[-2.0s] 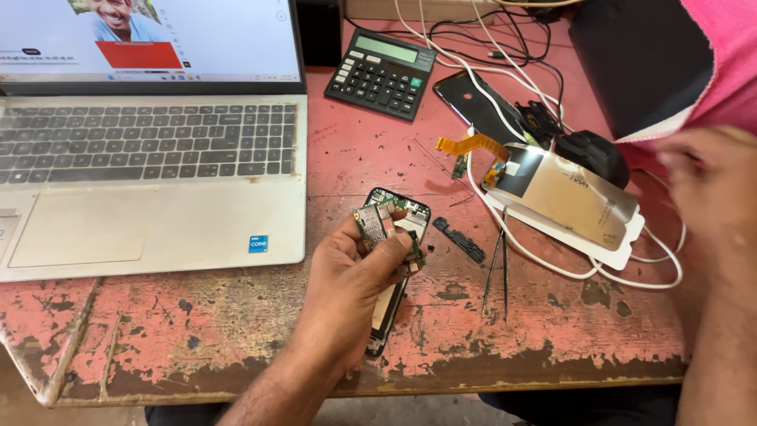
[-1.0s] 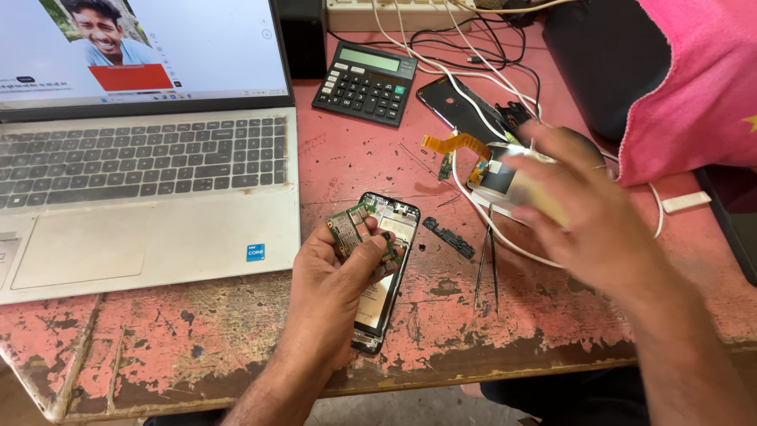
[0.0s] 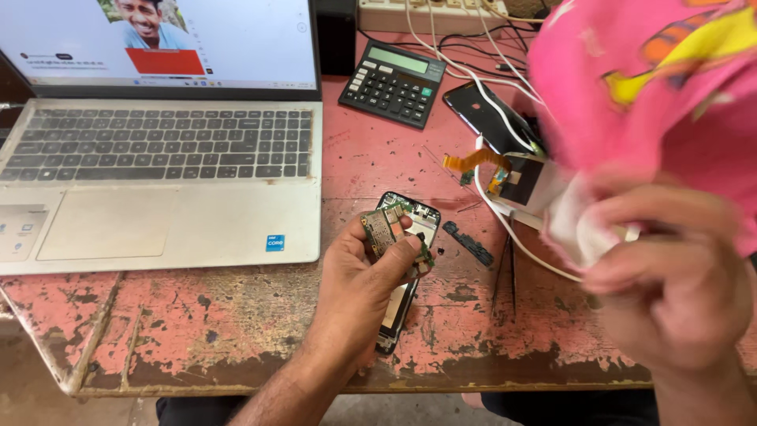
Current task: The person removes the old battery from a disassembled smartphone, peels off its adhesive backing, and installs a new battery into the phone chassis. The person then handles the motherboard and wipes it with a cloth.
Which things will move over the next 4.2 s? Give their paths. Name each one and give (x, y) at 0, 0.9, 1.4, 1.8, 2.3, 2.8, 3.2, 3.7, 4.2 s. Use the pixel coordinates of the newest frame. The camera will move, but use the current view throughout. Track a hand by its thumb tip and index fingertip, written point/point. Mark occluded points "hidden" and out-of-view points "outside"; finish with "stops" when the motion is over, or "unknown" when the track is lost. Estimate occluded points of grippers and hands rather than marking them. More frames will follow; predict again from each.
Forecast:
green phone motherboard: (393, 237) (415, 259) (416, 264) (420, 263) (412, 252) (420, 264) (425, 270) (413, 255) (425, 269)
pink cartoon-print cloth: (651, 112) (552, 128) (566, 131) (575, 137) (542, 134) (559, 139) stops
left hand: (412, 237)/(407, 223) (441, 264)/(436, 245) (442, 270)/(435, 255) (442, 270)/(438, 251) (437, 261)/(431, 245) (445, 268)/(439, 250) (443, 276)/(436, 256) (437, 262)/(428, 246) (442, 276)/(437, 256)
right hand: (568, 238)/(576, 237) (464, 268)/(461, 251) (452, 268)/(444, 256) (461, 269)/(450, 259) (476, 279)/(469, 262) (466, 275)/(457, 258) (464, 279)/(460, 267) (469, 274)/(469, 253) (470, 276)/(468, 254)

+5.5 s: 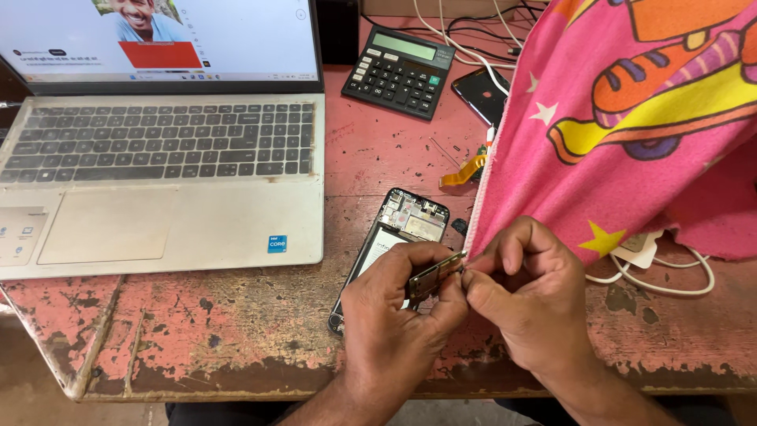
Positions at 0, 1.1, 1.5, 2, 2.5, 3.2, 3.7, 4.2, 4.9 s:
green phone motherboard: (435, 275) (424, 264) (437, 279) (441, 281) (416, 253) (423, 264) (422, 261) (430, 275) (442, 300)
pink cartoon-print cloth: (623, 124) (605, 138) (606, 136) (611, 137) (617, 139) (599, 144) (592, 144) (590, 144) (601, 143)
left hand: (458, 273)/(444, 257) (450, 267)/(446, 247) (456, 286)/(444, 246) (457, 284)/(429, 225) (441, 262)/(406, 210) (449, 268)/(417, 225) (445, 267)/(407, 223) (456, 284)/(408, 222) (465, 300)/(417, 251)
right hand: (469, 277)/(505, 267) (489, 273)/(495, 248) (478, 288)/(485, 249) (468, 280)/(527, 275) (496, 269)/(492, 252) (500, 270)/(486, 260) (484, 290)/(485, 260) (485, 283)/(483, 267) (486, 283)/(489, 274)

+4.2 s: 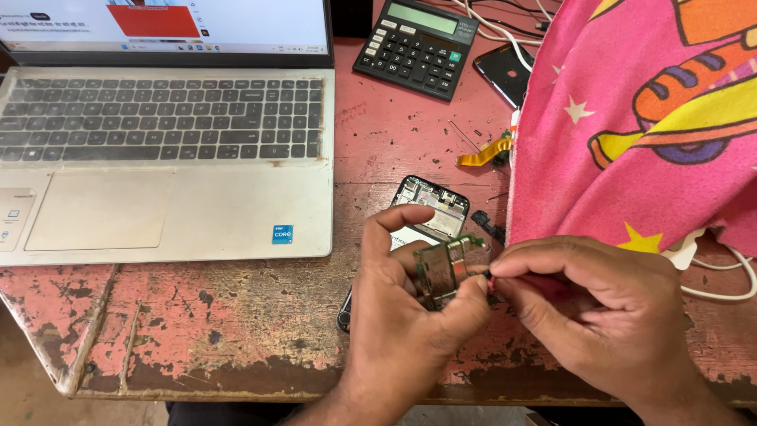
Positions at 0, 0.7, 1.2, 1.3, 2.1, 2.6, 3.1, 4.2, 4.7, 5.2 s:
green phone motherboard: (447, 270) (461, 299) (460, 298) (461, 300) (425, 255) (437, 263) (449, 276) (462, 295) (453, 297) (465, 292)
pink cartoon-print cloth: (639, 130) (654, 129) (650, 130) (654, 132) (634, 134) (622, 133) (622, 135) (633, 133) (637, 133) (648, 134)
left hand: (476, 281)/(424, 212) (486, 298)/(436, 245) (479, 304)/(442, 242) (477, 307)/(442, 243) (453, 264)/(416, 222) (464, 271)/(419, 222) (474, 285)/(422, 227) (479, 298)/(427, 239) (468, 297)/(427, 237) (480, 298)/(446, 240)
right hand: (507, 280)/(506, 263) (509, 281)/(514, 272) (500, 293)/(523, 292) (500, 294)/(521, 292) (530, 272)/(521, 255) (507, 284)/(499, 265) (502, 290)/(521, 250) (512, 281)/(515, 264) (504, 284)/(497, 269) (513, 296)/(506, 275)

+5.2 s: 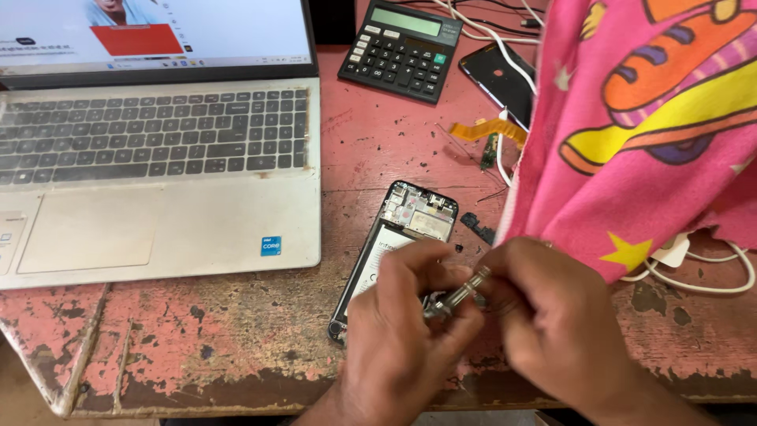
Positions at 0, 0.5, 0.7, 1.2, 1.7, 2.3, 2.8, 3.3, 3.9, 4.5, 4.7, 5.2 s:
green phone motherboard: (457, 295) (450, 284) (423, 255) (436, 258) (437, 261) (448, 283) (469, 283) (444, 261) (439, 256) (441, 262) (442, 262) (456, 290)
pink cartoon-print cloth: (633, 128) (635, 127) (635, 131) (620, 128) (615, 127) (623, 132) (643, 136) (638, 138) (605, 136) (602, 140) (601, 140) (609, 140)
left hand: (472, 300)/(435, 243) (469, 288)/(433, 237) (459, 262)/(415, 217) (461, 266)/(419, 225) (466, 270)/(420, 226) (463, 292)/(420, 236) (483, 288)/(443, 233) (464, 272)/(422, 210) (460, 265)/(415, 223) (466, 271)/(421, 228) (468, 270)/(422, 227) (474, 291)/(424, 242)
right hand: (506, 296)/(498, 275) (481, 270)/(484, 269) (505, 271)/(501, 263) (510, 282)/(505, 261) (501, 281)/(497, 265) (513, 278)/(494, 260) (486, 259)/(476, 264) (494, 248)/(490, 247) (505, 277)/(500, 265) (510, 280)/(496, 268) (503, 282)/(492, 264) (506, 279)/(507, 273)

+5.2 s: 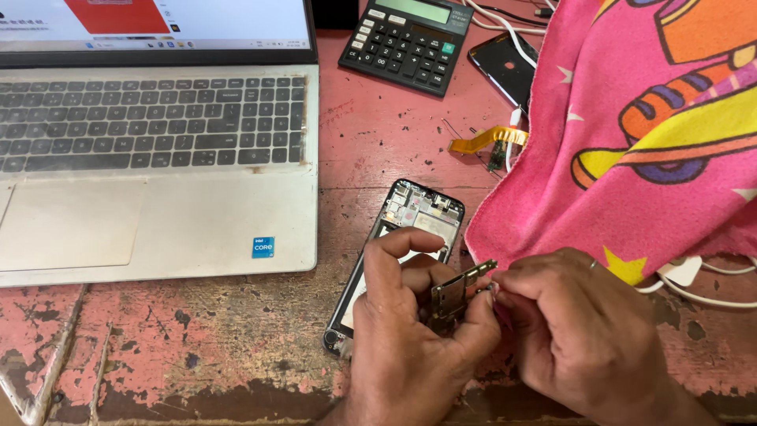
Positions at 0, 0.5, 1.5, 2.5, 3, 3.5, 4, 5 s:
green phone motherboard: (459, 296) (471, 303) (474, 293) (415, 243) (429, 252) (435, 257) (453, 289) (449, 276)
pink cartoon-print cloth: (630, 142) (649, 137) (642, 146) (647, 145) (625, 146) (622, 148) (632, 150) (610, 155)
left hand: (478, 298)/(426, 244) (487, 308)/(450, 248) (496, 299)/(451, 218) (456, 255)/(392, 174) (456, 255)/(411, 207) (463, 266)/(414, 217) (478, 290)/(422, 226) (475, 283)/(420, 234)
right hand: (512, 285)/(514, 280) (507, 294)/(510, 284) (503, 284)/(511, 283) (531, 265)/(522, 266) (517, 292)/(510, 267) (513, 276)/(497, 251) (502, 285)/(496, 260) (513, 294)/(504, 281)

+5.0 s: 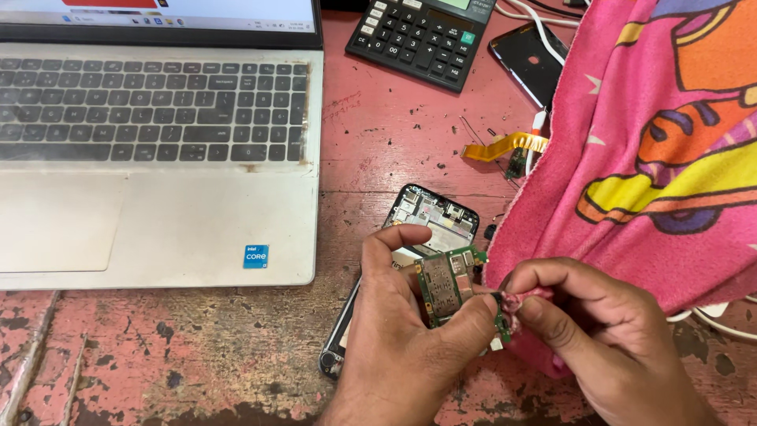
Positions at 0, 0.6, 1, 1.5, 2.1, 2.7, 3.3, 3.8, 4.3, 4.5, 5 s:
green phone motherboard: (457, 289) (456, 293) (455, 293) (462, 305) (439, 274) (448, 274) (462, 300) (429, 279) (444, 277) (452, 280) (498, 319)
pink cartoon-print cloth: (641, 166) (640, 170) (640, 171) (647, 168) (672, 164) (656, 161) (669, 160) (667, 161) (670, 160) (670, 157) (676, 154)
left hand: (485, 300)/(427, 240) (483, 296)/(435, 249) (484, 297)/(434, 249) (484, 311)/(433, 258) (473, 286)/(419, 239) (474, 286)/(424, 238) (484, 306)/(427, 253) (463, 283)/(400, 241) (475, 288)/(418, 233) (481, 293)/(428, 235) (528, 345)/(505, 248)
right hand: (523, 309)/(514, 294) (525, 311)/(511, 299) (526, 311)/(509, 301) (517, 307)/(523, 286) (527, 287)/(507, 280) (520, 309)/(511, 282) (534, 308)/(526, 281) (541, 271)/(523, 258) (605, 275)/(592, 246) (597, 264)/(580, 239) (576, 241)/(570, 226)

